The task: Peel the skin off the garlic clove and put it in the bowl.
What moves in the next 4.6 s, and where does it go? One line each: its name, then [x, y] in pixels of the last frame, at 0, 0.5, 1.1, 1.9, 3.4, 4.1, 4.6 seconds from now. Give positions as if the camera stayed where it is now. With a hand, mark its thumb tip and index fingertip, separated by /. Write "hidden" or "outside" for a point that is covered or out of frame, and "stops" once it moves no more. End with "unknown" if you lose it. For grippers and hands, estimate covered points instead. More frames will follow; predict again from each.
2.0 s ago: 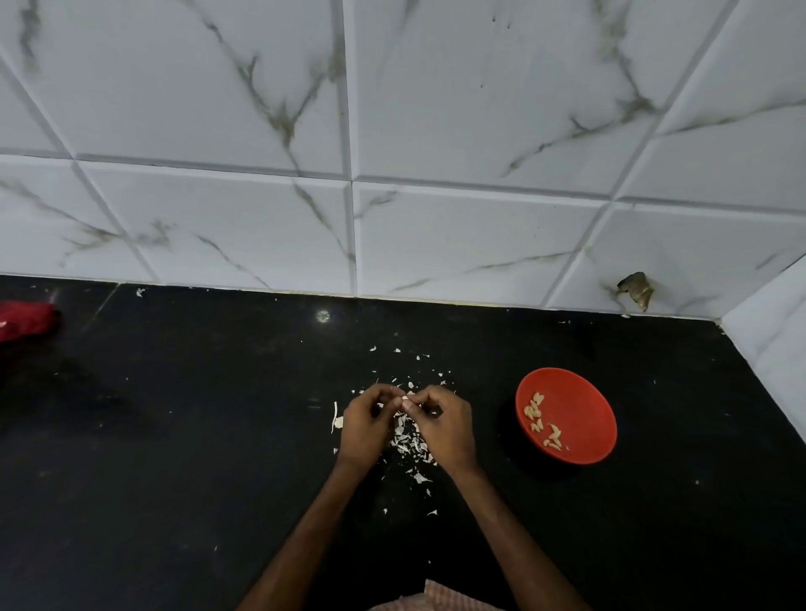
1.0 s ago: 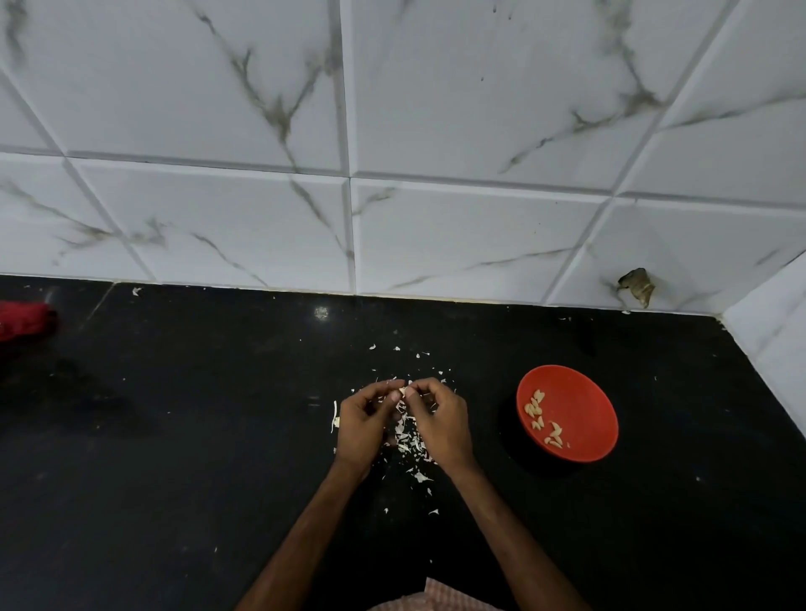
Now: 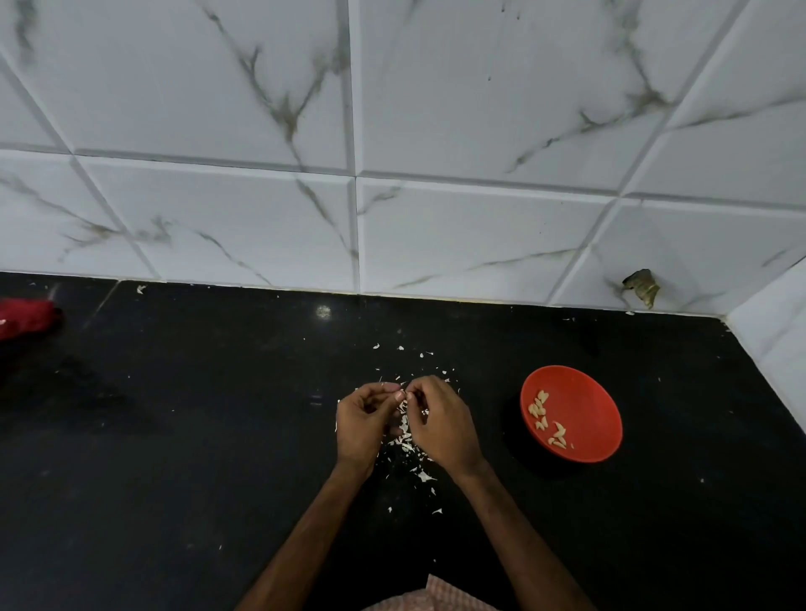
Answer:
left hand: [402, 396]/[398, 391] [402, 397]/[399, 384] [394, 399]/[390, 387] [379, 390]/[376, 392] [399, 431]/[406, 409] [374, 424]/[376, 413] [376, 447]/[379, 439]
right hand: [409, 397]/[408, 395] [412, 389]/[411, 393] [401, 391]/[398, 393] [422, 415]/[406, 390] [510, 405]/[498, 396] [434, 435]/[410, 417] [417, 440]/[397, 424]

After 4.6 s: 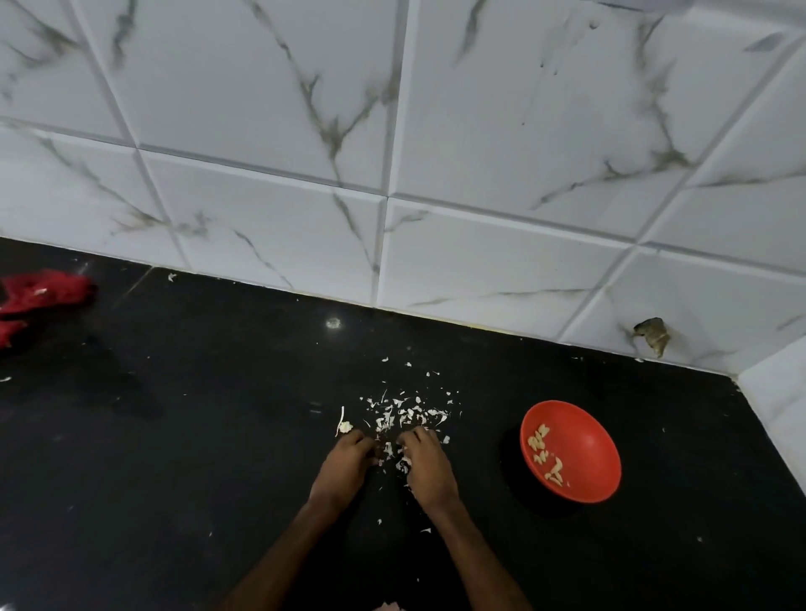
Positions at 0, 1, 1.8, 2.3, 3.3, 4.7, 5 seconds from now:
small garlic clove: hidden [401, 429] [406, 428] [398, 421] [403, 412] [563, 440] hidden
left hand: [374, 458]/[378, 450] [399, 434]/[397, 430] [403, 432]/[403, 432] [395, 421]/[396, 425] [397, 417]/[395, 424] [431, 441]/[432, 432] [385, 432]/[395, 421]
right hand: [414, 456]/[397, 438] [421, 434]/[413, 422] [404, 429]/[409, 437] [416, 430]/[416, 447] [405, 415]/[402, 423] [558, 445]/[562, 438] [483, 434]/[479, 418]

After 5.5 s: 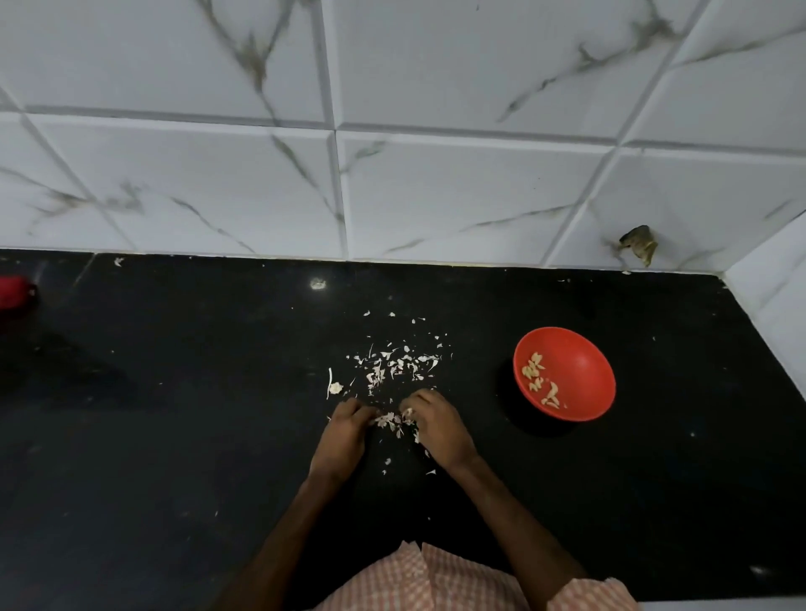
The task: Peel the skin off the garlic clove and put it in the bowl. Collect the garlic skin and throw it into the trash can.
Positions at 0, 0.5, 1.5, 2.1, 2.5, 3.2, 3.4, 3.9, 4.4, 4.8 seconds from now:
pile of white garlic skins: [393, 385] [393, 385] [393, 385] [393, 385] [393, 385] [393, 385] [391, 383] [392, 394] [392, 394] [387, 402]
left hand: [369, 423]/[376, 415] [370, 412]/[372, 407] [380, 400]/[379, 409] [375, 384]/[380, 399] [380, 384]/[386, 386] [363, 413]/[336, 374] [382, 417]/[384, 384] [336, 389]/[340, 375] [359, 339]/[351, 312] [378, 376]/[389, 349]
right hand: [419, 414]/[401, 405] [418, 434]/[418, 407] [382, 397]/[382, 401] [385, 382]/[382, 380] [396, 370]/[394, 383] [412, 431]/[429, 396] [375, 433]/[399, 391] [444, 413]/[447, 403] [424, 362]/[462, 349] [391, 367]/[392, 343]

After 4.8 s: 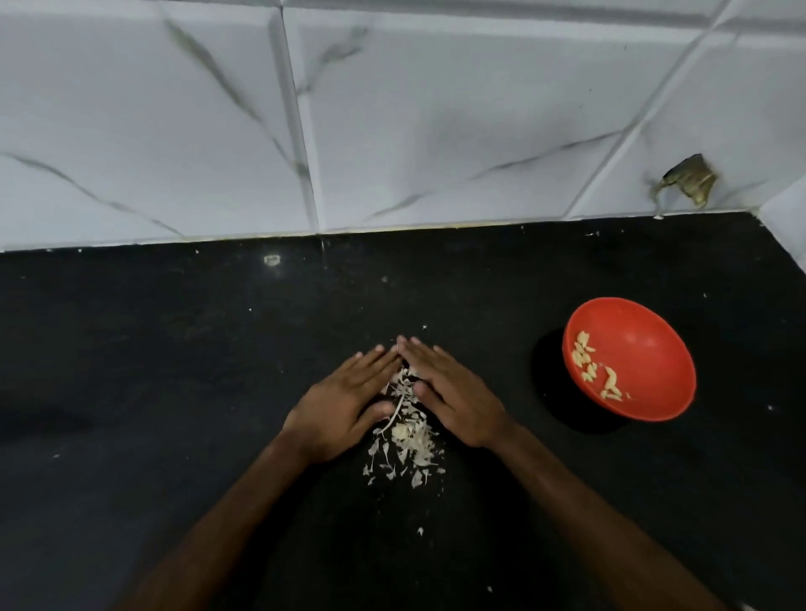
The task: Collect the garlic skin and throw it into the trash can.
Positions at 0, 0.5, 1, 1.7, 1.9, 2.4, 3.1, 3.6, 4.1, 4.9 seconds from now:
pile of white garlic skins: [407, 428] [416, 443] [413, 433] [383, 411] [408, 426] [322, 481] [301, 468] [237, 472] [246, 490] [282, 505]
left hand: [393, 399]/[399, 354] [410, 414]/[402, 364] [377, 416]/[370, 394] [243, 436]/[299, 393] [247, 438]/[302, 398] [314, 433]/[352, 407] [286, 417]/[274, 443] [214, 426]/[208, 427] [227, 447]/[236, 424] [268, 453]/[288, 425]
right hand: [410, 383]/[401, 344] [415, 382]/[409, 346] [466, 406]/[472, 395] [374, 404]/[381, 409] [400, 386]/[415, 422] [317, 450]/[312, 439] [421, 448]/[462, 392] [337, 402]/[327, 378] [372, 504]/[357, 485] [283, 482]/[267, 466]

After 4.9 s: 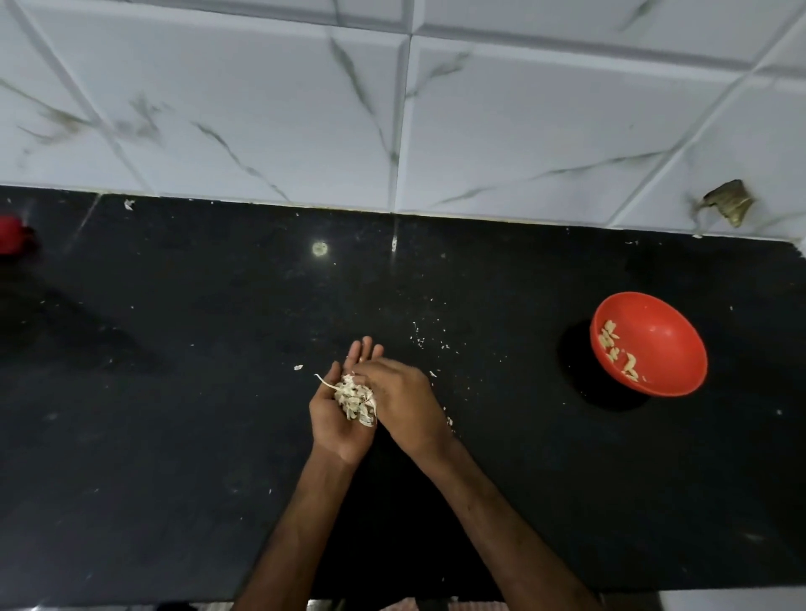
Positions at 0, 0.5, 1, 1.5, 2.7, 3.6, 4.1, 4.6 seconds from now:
pile of white garlic skins: [355, 399] [364, 400] [353, 397] [221, 401] [321, 418] [221, 386] [261, 397] [309, 425]
left hand: [348, 361]/[368, 341] [355, 365]/[372, 347] [349, 364]/[361, 341] [211, 371]/[219, 348] [312, 380]/[330, 359] [209, 359]/[216, 334] [247, 365]/[258, 341] [303, 382]/[313, 362]
right hand: [363, 376]/[350, 366] [369, 378]/[356, 365] [433, 389]/[440, 347] [314, 350]/[348, 310] [330, 396]/[313, 383] [304, 320]/[342, 287] [395, 409]/[372, 398] [318, 415]/[297, 406]

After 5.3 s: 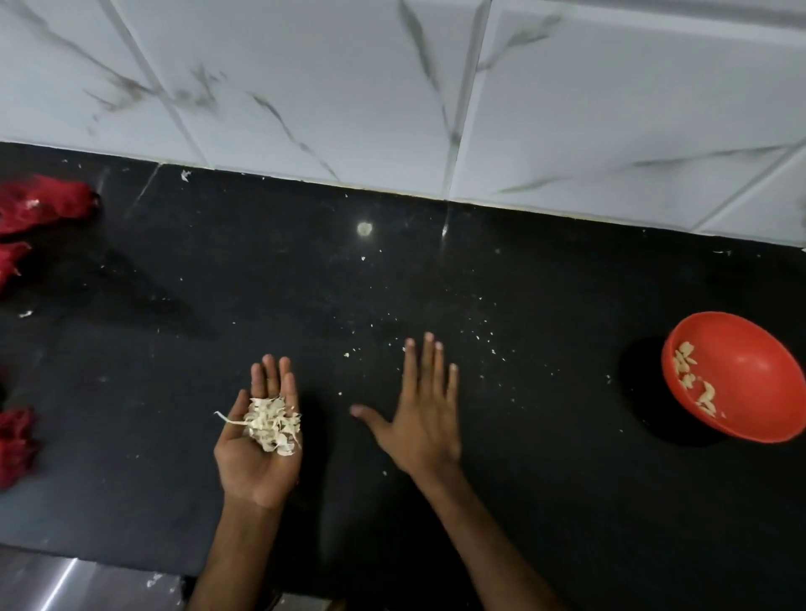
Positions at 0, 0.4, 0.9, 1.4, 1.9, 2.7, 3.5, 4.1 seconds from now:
pile of white garlic skins: [272, 425] [252, 385] [273, 442] [340, 475] [264, 424] [271, 383] [337, 433] [181, 437]
left hand: [269, 390]/[278, 365] [242, 352]/[253, 330] [260, 403]/[272, 379] [330, 429]/[344, 404] [254, 392]/[261, 364] [266, 350]/[280, 326] [330, 392]/[343, 366] [191, 401]/[205, 376]
right hand: [356, 399]/[421, 339] [337, 263]/[355, 241] [428, 402]/[413, 393] [344, 457]/[325, 445] [341, 432]/[400, 373] [405, 423]/[394, 392] [494, 408]/[506, 372] [318, 361]/[326, 314]

